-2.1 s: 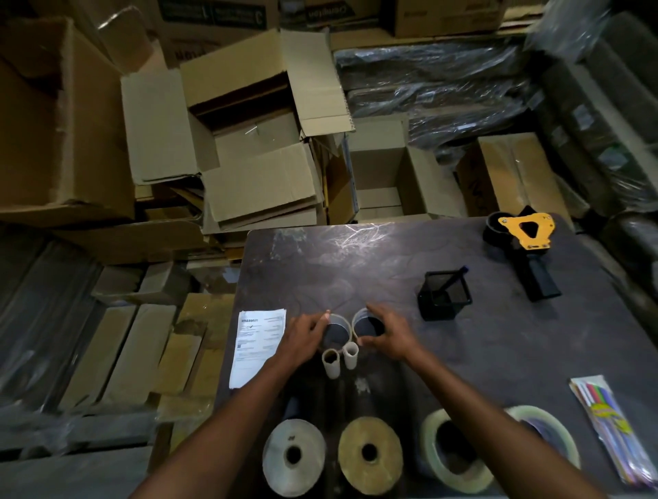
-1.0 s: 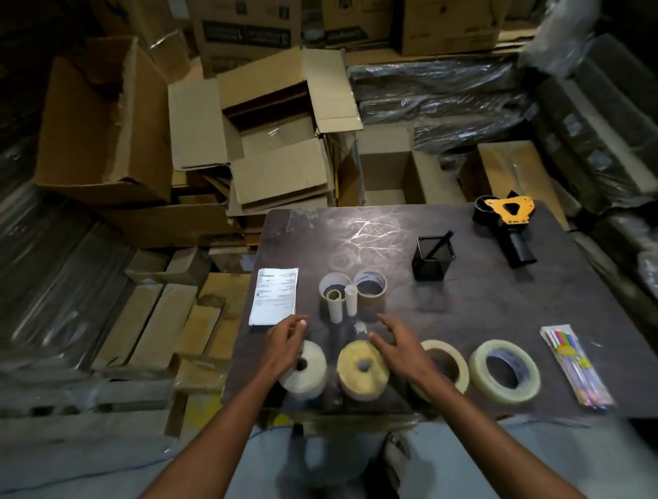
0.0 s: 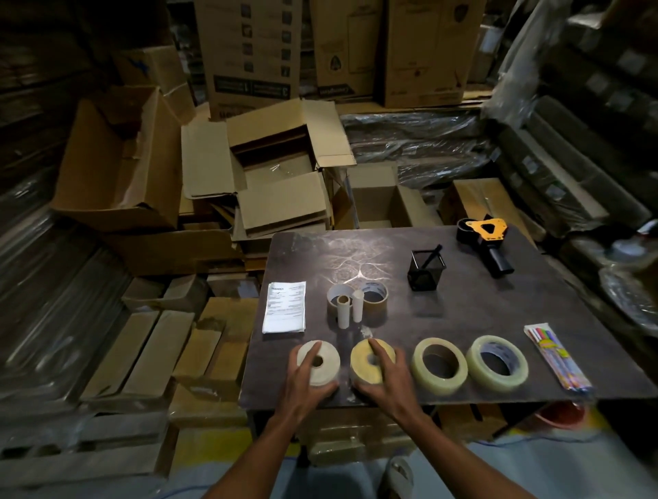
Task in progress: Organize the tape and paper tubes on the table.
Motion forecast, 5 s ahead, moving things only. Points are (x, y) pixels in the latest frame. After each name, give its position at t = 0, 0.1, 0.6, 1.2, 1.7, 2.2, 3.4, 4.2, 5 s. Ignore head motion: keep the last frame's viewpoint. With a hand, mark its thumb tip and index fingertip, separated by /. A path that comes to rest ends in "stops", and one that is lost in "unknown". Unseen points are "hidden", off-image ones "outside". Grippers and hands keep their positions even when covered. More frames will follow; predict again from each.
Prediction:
white label roll: (318, 363) (318, 363) (312, 366) (302, 316) (291, 250) (284, 233) (290, 234) stops
yellow label roll: (371, 362) (371, 362) (371, 367) (361, 302) (345, 235) (328, 230) stops
left hand: (337, 386)/(321, 345) (338, 386)/(322, 344) (332, 390)/(313, 348) (320, 333)/(302, 295) (308, 255)/(290, 233) (296, 235)/(283, 218) (298, 242)/(286, 220) (324, 248)/(327, 245) (456, 358)/(444, 325)
right hand: (352, 382)/(372, 340) (352, 384)/(371, 340) (357, 395)/(369, 347) (353, 328)/(360, 279) (335, 246)/(340, 214) (317, 236)/(325, 213) (316, 240)/(323, 219) (365, 244)/(363, 244) (494, 356)/(491, 345)

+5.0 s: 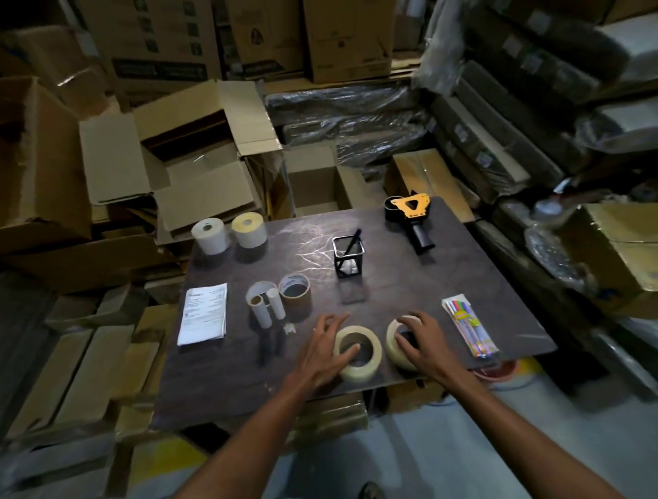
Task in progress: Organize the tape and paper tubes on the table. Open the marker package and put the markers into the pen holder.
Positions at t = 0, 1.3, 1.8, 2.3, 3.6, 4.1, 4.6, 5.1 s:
beige tape roll: (356, 352) (343, 321) (318, 249) (298, 218) (299, 227) stops
clear tape roll with printed core: (407, 343) (393, 315) (367, 236) (335, 203) (333, 218) stops
left hand: (359, 347)/(350, 315) (363, 338)/(341, 296) (332, 259)/(309, 225) (311, 216)/(290, 197) (314, 223)/(287, 209) (309, 223)/(282, 206) (314, 235)/(315, 234) (358, 309)/(358, 308)
right hand: (399, 338)/(400, 326) (379, 334)/(388, 298) (354, 252)/(364, 216) (326, 213)/(331, 186) (327, 224)/(334, 198) (333, 216)/(342, 196) (351, 208)/(353, 206) (391, 293)/(391, 284)

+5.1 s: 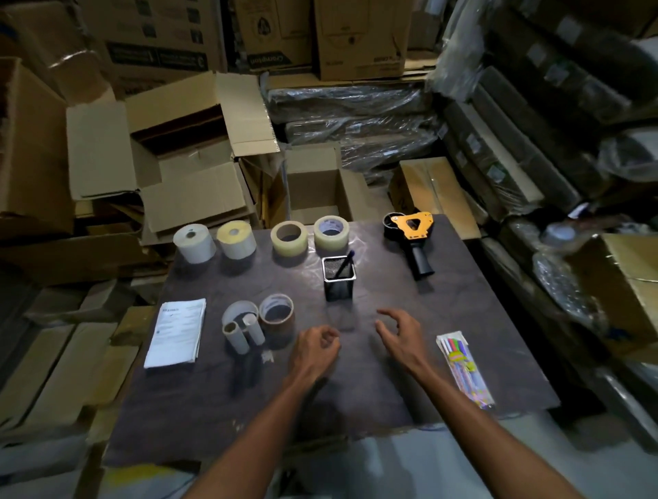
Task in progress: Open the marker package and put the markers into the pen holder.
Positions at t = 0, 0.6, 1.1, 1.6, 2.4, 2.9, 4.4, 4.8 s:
plastic marker package with yellow header: (465, 368) (465, 368) (461, 365) (446, 364) (373, 365) (357, 367) (359, 356) (361, 352)
bunch of colored markers: (467, 371) (467, 371) (456, 366) (442, 365) (374, 367) (359, 368) (363, 358) (364, 356)
left hand: (341, 345)/(342, 343) (429, 407)/(425, 394) (436, 404)/(431, 390) (426, 395)/(421, 384) (364, 354)/(371, 361) (353, 363)/(374, 364) (341, 334)/(359, 333) (349, 328)/(368, 330)
right hand: (380, 329)/(381, 318) (473, 400)/(474, 383) (464, 406)/(468, 371) (453, 394)/(451, 362) (397, 390)/(386, 354) (399, 400)/(378, 361) (405, 393)/(411, 363) (408, 388)/(407, 371)

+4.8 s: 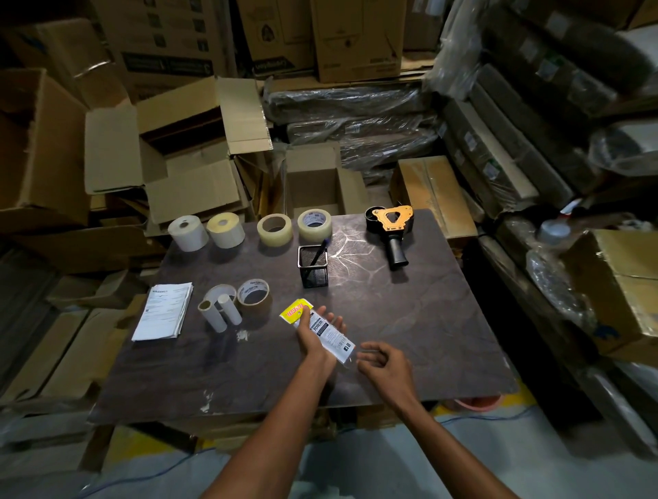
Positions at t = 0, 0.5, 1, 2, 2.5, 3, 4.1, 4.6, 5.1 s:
plastic marker package with yellow header: (321, 331) (337, 324) (337, 316) (316, 303) (293, 280) (285, 279) (257, 263) (264, 268) (266, 268)
bunch of colored markers: (327, 336) (349, 348) (353, 351) (345, 350) (322, 333) (313, 343) (324, 206) (315, 224) (318, 223)
left hand: (311, 308)/(328, 310) (332, 301)/(346, 306) (337, 288)/(352, 293) (317, 280)/(329, 271) (294, 256)/(309, 250) (285, 255)/(298, 253) (245, 245)/(255, 240) (254, 250)/(264, 245) (255, 250)/(267, 245)
right hand: (360, 365)/(362, 350) (367, 356)/(355, 354) (369, 347)/(356, 354) (352, 342)/(340, 351) (306, 335)/(309, 336) (287, 335)/(296, 339) (305, 205)/(300, 222) (300, 224)/(298, 237) (306, 224)/(305, 222)

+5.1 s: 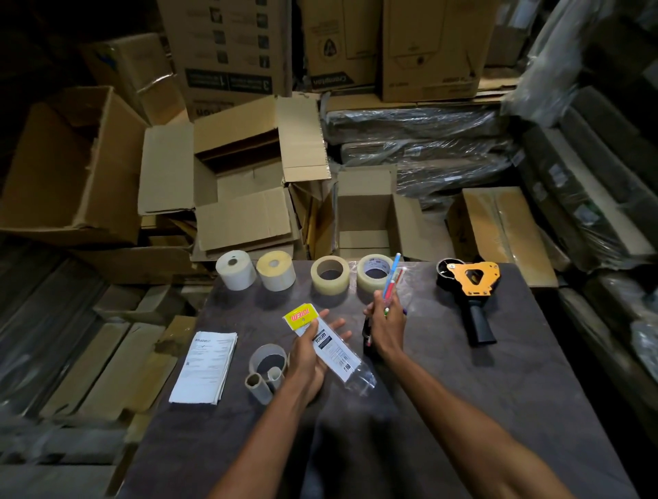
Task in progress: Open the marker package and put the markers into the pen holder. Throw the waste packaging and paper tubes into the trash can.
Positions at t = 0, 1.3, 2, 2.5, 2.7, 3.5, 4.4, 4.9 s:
plastic marker package with yellow header: (329, 346) (338, 362) (341, 364) (344, 366) (349, 371) (359, 418) (337, 407) (338, 407)
bunch of colored markers: (390, 286) (398, 293) (394, 311) (385, 325) stops
left hand: (318, 322)/(330, 314) (329, 338)/(341, 331) (332, 340)/(344, 333) (337, 342)/(348, 336) (342, 345)/(353, 339) (356, 393)/(369, 390) (280, 413)/(255, 401) (293, 398)/(260, 375)
right hand: (379, 292)/(376, 288) (396, 285)/(385, 296) (392, 293)/(389, 287) (386, 301)/(390, 298) (374, 330)/(389, 309) (382, 459)/(385, 440) (344, 415)/(354, 414) (333, 429)/(359, 411)

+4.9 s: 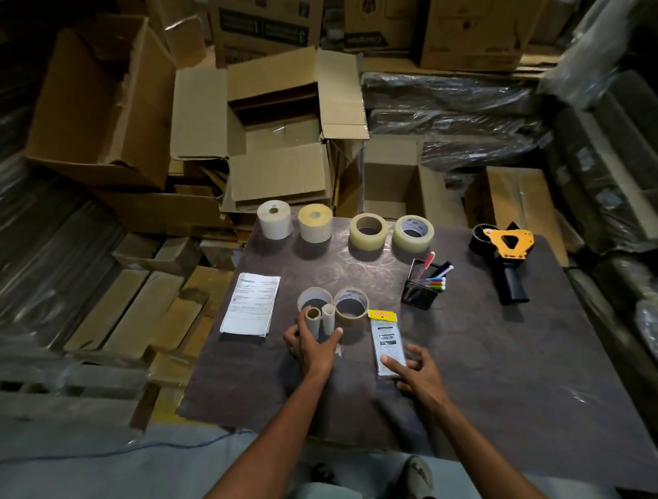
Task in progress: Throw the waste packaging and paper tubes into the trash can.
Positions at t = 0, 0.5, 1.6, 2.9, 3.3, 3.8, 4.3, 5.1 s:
plastic marker package with yellow header: (387, 344) (388, 344) (399, 352) outside outside (606, 425) (580, 430) (628, 408)
small white paper tube: (313, 322) (334, 321) (365, 340) outside (634, 388) (555, 408) (543, 420) (616, 400)
small white paper tube: (328, 318) (349, 311) (379, 338) outside (640, 371) (561, 398) (554, 416) (635, 409)
left hand: (344, 333)/(312, 311) (345, 328)/(337, 312) (360, 344)/(356, 334) outside (657, 389)/(645, 390) (573, 412)/(551, 409) (554, 427)/(544, 424) (632, 416)/(615, 417)
right hand: (384, 360)/(404, 349) (384, 366)/(402, 351) (410, 374)/(414, 371) outside outside (609, 442)/(607, 435) (577, 438)/(574, 434) (645, 431)/(633, 431)

